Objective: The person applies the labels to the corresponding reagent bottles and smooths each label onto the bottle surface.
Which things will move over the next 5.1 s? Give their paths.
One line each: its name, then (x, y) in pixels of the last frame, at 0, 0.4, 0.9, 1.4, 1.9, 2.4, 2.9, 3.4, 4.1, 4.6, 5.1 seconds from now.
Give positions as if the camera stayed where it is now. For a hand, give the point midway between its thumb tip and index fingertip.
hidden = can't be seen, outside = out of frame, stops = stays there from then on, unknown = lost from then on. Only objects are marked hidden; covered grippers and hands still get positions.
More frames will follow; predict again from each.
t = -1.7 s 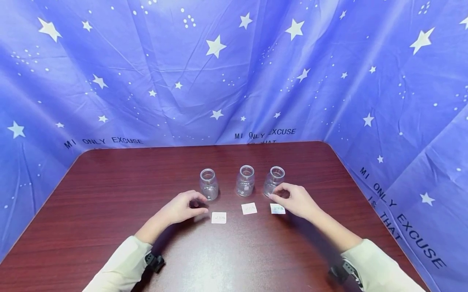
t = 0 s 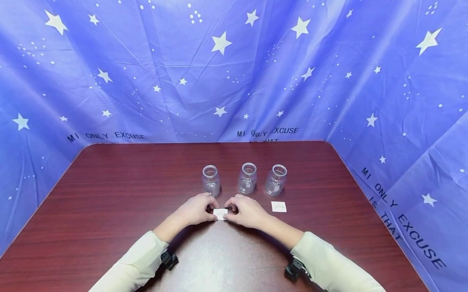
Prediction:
white adhesive label: (220, 214) (220, 214) (221, 213) (223, 207) (224, 205) (223, 201) (222, 202) (223, 205) (225, 204) stops
right hand: (228, 214) (228, 218) (230, 216) (232, 210) (231, 209) (230, 204) (226, 208) (226, 209) (233, 206) stops

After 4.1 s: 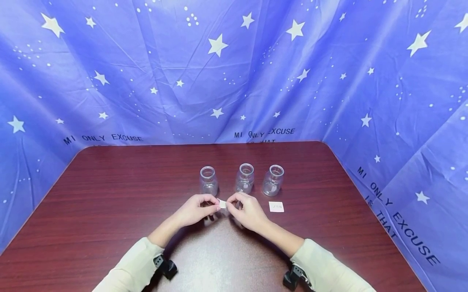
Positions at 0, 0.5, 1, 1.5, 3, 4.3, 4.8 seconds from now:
left hand: (222, 210) (220, 211) (219, 212) (218, 213) (211, 219) (224, 202) (226, 199)
right hand: (231, 206) (233, 205) (233, 204) (237, 202) (241, 201) (233, 200) (231, 204)

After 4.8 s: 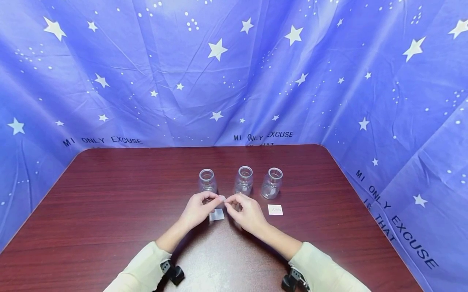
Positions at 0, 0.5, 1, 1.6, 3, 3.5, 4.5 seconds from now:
white adhesive label: (223, 201) (225, 197) (223, 197) (221, 199) (209, 196) stops
left hand: (225, 201) (222, 202) (219, 201) (218, 202) (205, 199) stops
right hand: (229, 206) (227, 208) (228, 207) (231, 198) (219, 197) stops

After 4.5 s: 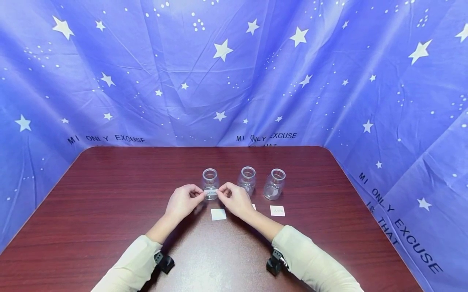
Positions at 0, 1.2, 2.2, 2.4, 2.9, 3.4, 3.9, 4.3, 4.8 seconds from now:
left hand: (207, 196) (206, 187) (207, 186) (207, 186) (205, 190) (204, 187) (203, 189) (206, 199) (220, 203)
right hand: (221, 194) (219, 185) (219, 184) (220, 184) (219, 186) (220, 186) (219, 186) (222, 189) (232, 197)

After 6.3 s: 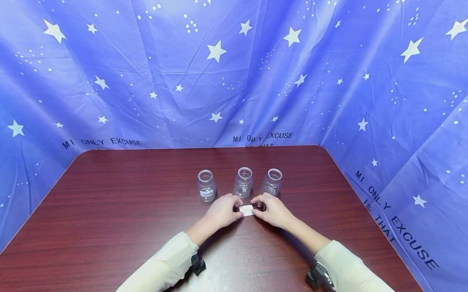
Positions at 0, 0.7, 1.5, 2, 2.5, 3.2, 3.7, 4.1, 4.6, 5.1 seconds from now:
white adhesive label: (246, 210) (246, 210) (247, 211) (246, 209) (245, 207) (243, 203) (241, 201) (242, 203) (244, 204) (246, 203)
right hand: (256, 209) (254, 212) (251, 213) (251, 213) (251, 211) (250, 204) (247, 208) (246, 208) (249, 206) (254, 204)

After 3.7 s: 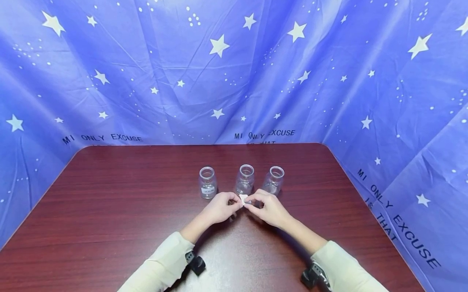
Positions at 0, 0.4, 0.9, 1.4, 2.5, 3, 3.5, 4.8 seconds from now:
white adhesive label: (244, 199) (244, 201) (246, 202) (247, 201) (254, 195) (260, 191) (261, 193) (253, 197)
pale label backing paper: hidden hidden hidden hidden (247, 200) (248, 199) (250, 208) (249, 211)
right hand: (249, 206) (248, 206) (251, 204) (255, 202) (265, 195) (273, 191) (273, 193) (264, 197)

